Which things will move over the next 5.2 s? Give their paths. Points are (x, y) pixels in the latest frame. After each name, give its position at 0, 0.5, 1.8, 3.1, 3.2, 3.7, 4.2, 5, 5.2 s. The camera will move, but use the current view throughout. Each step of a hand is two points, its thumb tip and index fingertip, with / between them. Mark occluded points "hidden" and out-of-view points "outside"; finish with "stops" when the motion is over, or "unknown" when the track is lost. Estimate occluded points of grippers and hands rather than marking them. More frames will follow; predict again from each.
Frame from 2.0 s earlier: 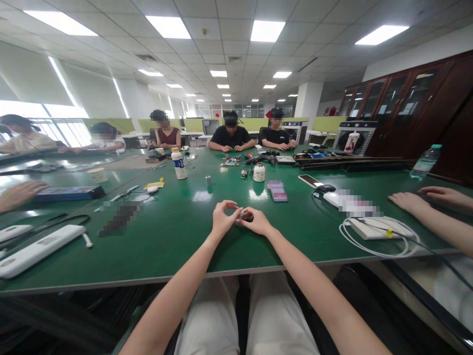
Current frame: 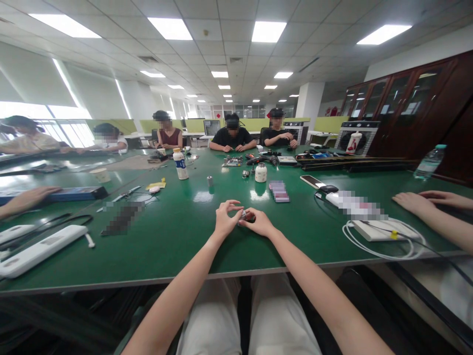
left hand: (242, 210)/(240, 204) (234, 214)/(232, 211) (243, 210)/(239, 207) (235, 212)/(231, 209) (235, 214)/(231, 210) (241, 208)/(236, 205) (244, 207)/(241, 206) (241, 209)/(243, 208) (241, 210)/(242, 210)

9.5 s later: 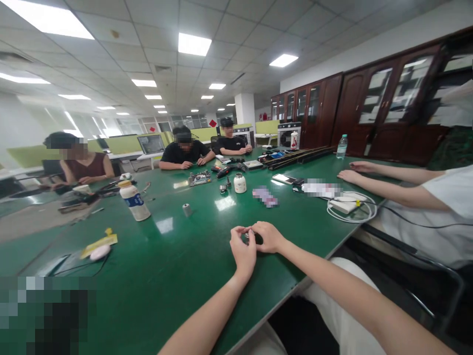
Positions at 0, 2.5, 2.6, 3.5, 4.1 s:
small silver metal cylinder: (251, 238) (236, 218) (236, 220) (233, 216) (233, 223)
left hand: (249, 232)/(245, 231) (242, 223)/(235, 218) stops
right hand: (249, 245)/(251, 238) (227, 216)/(228, 215) unknown

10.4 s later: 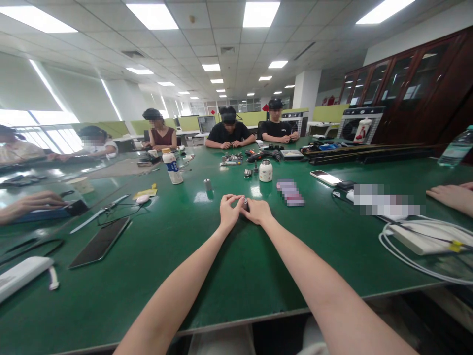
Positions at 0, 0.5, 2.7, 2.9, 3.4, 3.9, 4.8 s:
left hand: (241, 197)/(242, 196) (235, 203)/(235, 203) (262, 194)/(258, 198) (245, 203)/(244, 196) (241, 203)/(243, 200) (235, 211)/(235, 209) (240, 203)/(244, 200)

